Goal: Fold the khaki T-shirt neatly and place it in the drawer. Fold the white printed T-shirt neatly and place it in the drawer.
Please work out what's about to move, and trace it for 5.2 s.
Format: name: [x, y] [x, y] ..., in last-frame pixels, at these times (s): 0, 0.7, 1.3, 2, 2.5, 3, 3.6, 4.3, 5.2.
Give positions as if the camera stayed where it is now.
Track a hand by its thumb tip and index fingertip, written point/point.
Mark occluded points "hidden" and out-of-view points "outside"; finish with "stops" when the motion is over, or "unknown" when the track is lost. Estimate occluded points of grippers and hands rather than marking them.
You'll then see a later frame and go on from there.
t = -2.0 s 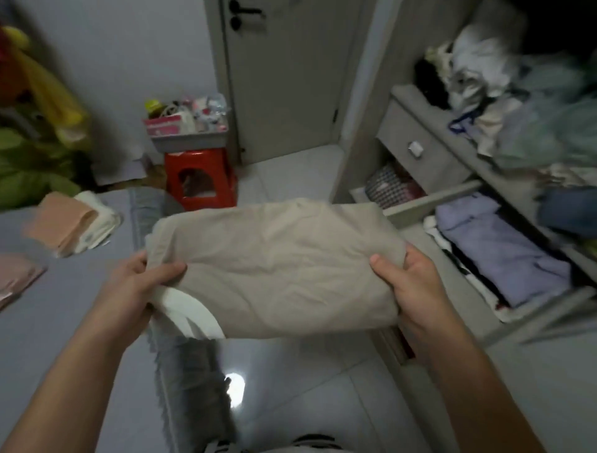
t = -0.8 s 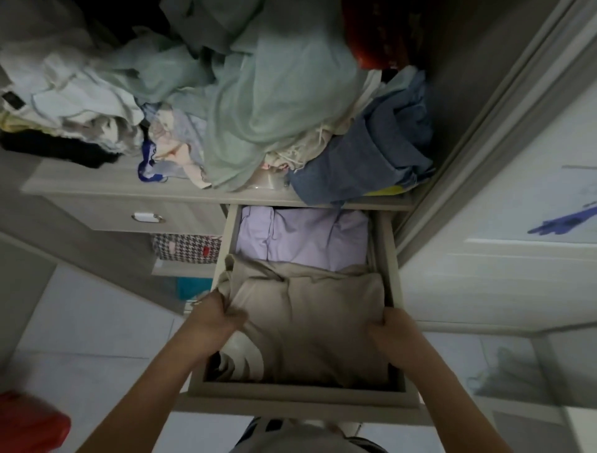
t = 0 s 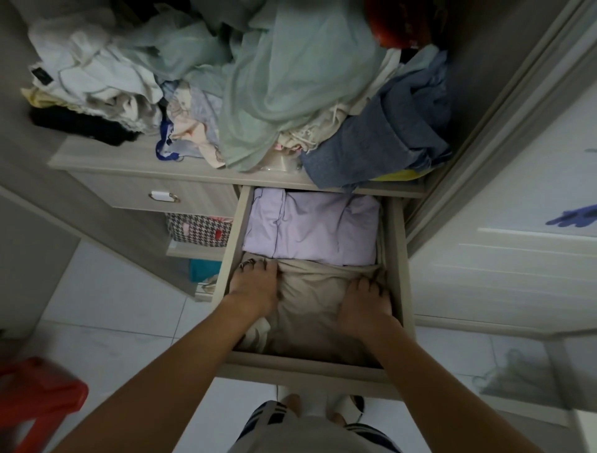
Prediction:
left hand: [277, 297]/[274, 261] [252, 334]/[268, 291] [308, 305]/[309, 291] outside outside outside outside outside outside
right hand: [338, 305]/[357, 275] [337, 326]/[352, 282] [369, 322]/[373, 291] outside outside outside outside outside outside

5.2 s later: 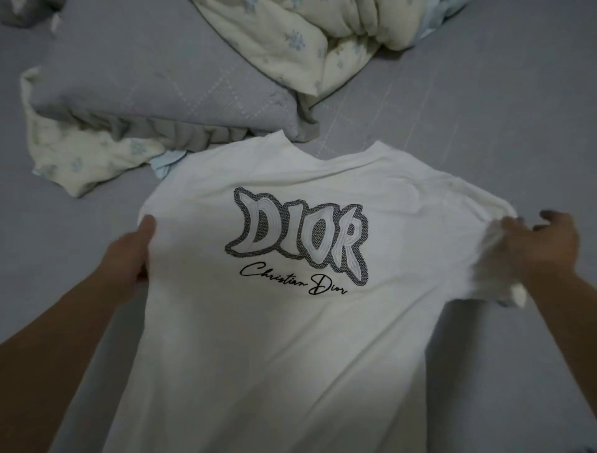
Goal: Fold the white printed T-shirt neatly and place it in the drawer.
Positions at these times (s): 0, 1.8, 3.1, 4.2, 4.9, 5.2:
white Dior printed T-shirt: [289, 313] hidden [341, 332] [340, 332] [340, 331] [328, 314]

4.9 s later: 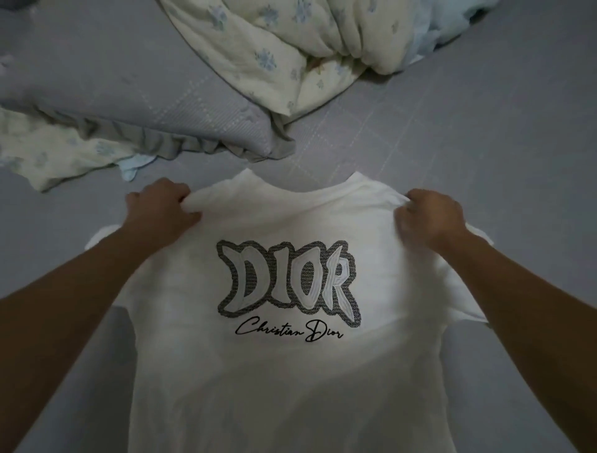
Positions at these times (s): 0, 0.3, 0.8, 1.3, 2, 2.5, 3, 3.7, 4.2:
white Dior printed T-shirt: [289, 355] [285, 334] [289, 333] [306, 334] [315, 331] [313, 334] [301, 338] [296, 335] [263, 337]
left hand: [197, 212]/[187, 204] [169, 219]/[150, 184] [316, 253]/[300, 218] [406, 298]/[382, 235] [403, 298]/[384, 235] [415, 314]/[406, 246] [397, 356]/[368, 301] [107, 266]/[99, 274] [75, 251]/[103, 249]
right hand: [403, 207]/[403, 203] [418, 191]/[432, 171] [483, 252]/[474, 256] [517, 255]/[516, 247] [554, 198]/[571, 185] [493, 273]/[493, 276] [506, 304]/[511, 300] [378, 326]/[403, 327] [229, 290]/[244, 243]

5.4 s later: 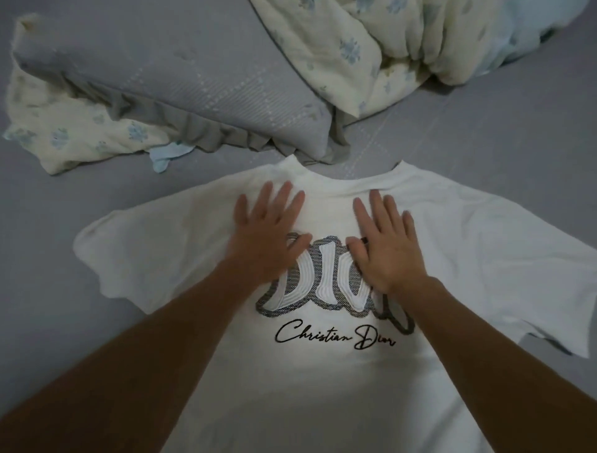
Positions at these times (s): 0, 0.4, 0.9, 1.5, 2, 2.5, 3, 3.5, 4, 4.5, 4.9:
white Dior printed T-shirt: [334, 360] [337, 357] [338, 355] [336, 379] [340, 387] [346, 416] [339, 397] [341, 395] [347, 403] [316, 400] [269, 404]
left hand: [304, 239]/[294, 198] [279, 188]/[264, 150] [205, 207]/[185, 174] [183, 372]/[165, 332] outside outside outside outside outside [127, 311]/[122, 314] [60, 340]/[67, 340]
right hand: [352, 237]/[363, 200] [397, 221]/[418, 187] [446, 237]/[475, 207] [453, 387]/[490, 357] outside outside outside outside outside [194, 301]/[196, 260] [180, 226]/[184, 212]

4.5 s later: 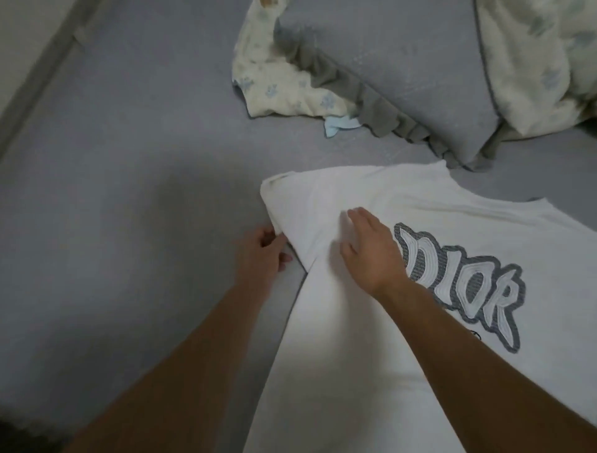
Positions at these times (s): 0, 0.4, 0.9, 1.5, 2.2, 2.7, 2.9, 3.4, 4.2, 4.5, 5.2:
white Dior printed T-shirt: [429, 350] [417, 330] [418, 303] [422, 320] [438, 335] [477, 341] [466, 359] [450, 358] [436, 346] [446, 342] [445, 358]
left hand: [284, 235]/[282, 236] [273, 234]/[273, 236] [257, 172]/[274, 172] [274, 231]/[272, 235] [282, 194]/[285, 193] [422, 225]/[407, 235] [457, 260]/[465, 257] [341, 319]/[371, 281] [390, 308]/[394, 266] [386, 315]/[382, 272] [425, 318]/[407, 275]
right hand: [345, 244]/[349, 214] [341, 184]/[342, 175] [359, 155]/[355, 158] [353, 178]/[356, 166] [335, 243]/[350, 208] [428, 276]/[401, 271] [469, 285]/[439, 280] [463, 302]/[470, 301] [438, 179]/[439, 172] [390, 230]/[386, 197] [541, 291]/[571, 270]

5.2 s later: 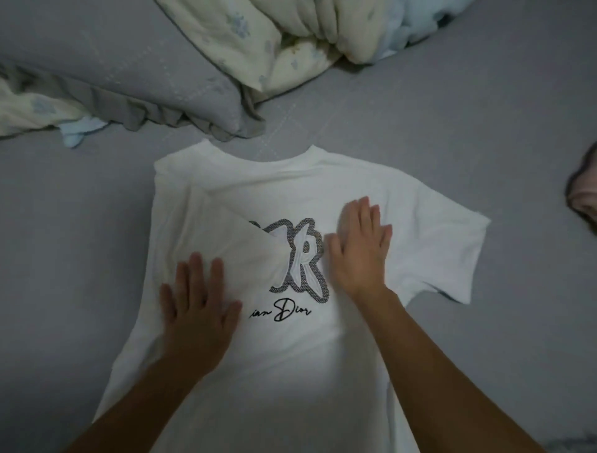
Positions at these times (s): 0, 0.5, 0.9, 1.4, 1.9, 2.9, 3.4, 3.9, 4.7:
white Dior printed T-shirt: [261, 336] [262, 347] [297, 349] [283, 341] [278, 341] [273, 334] [272, 336] [280, 344] [264, 366]
left hand: [237, 304]/[215, 266] [353, 296]/[351, 259] [283, 240]/[313, 250] [282, 273]/[276, 266] [306, 257]/[303, 263] [337, 275]/[307, 218] [358, 251]/[356, 211] [193, 285]/[159, 259] outside
right hand: [333, 234]/[354, 204] [452, 252]/[453, 256] [316, 300]/[305, 278] [370, 286]/[378, 267] [373, 302]/[379, 281] [348, 298]/[364, 260] [347, 304]/[358, 264] [396, 441]/[404, 395] outside

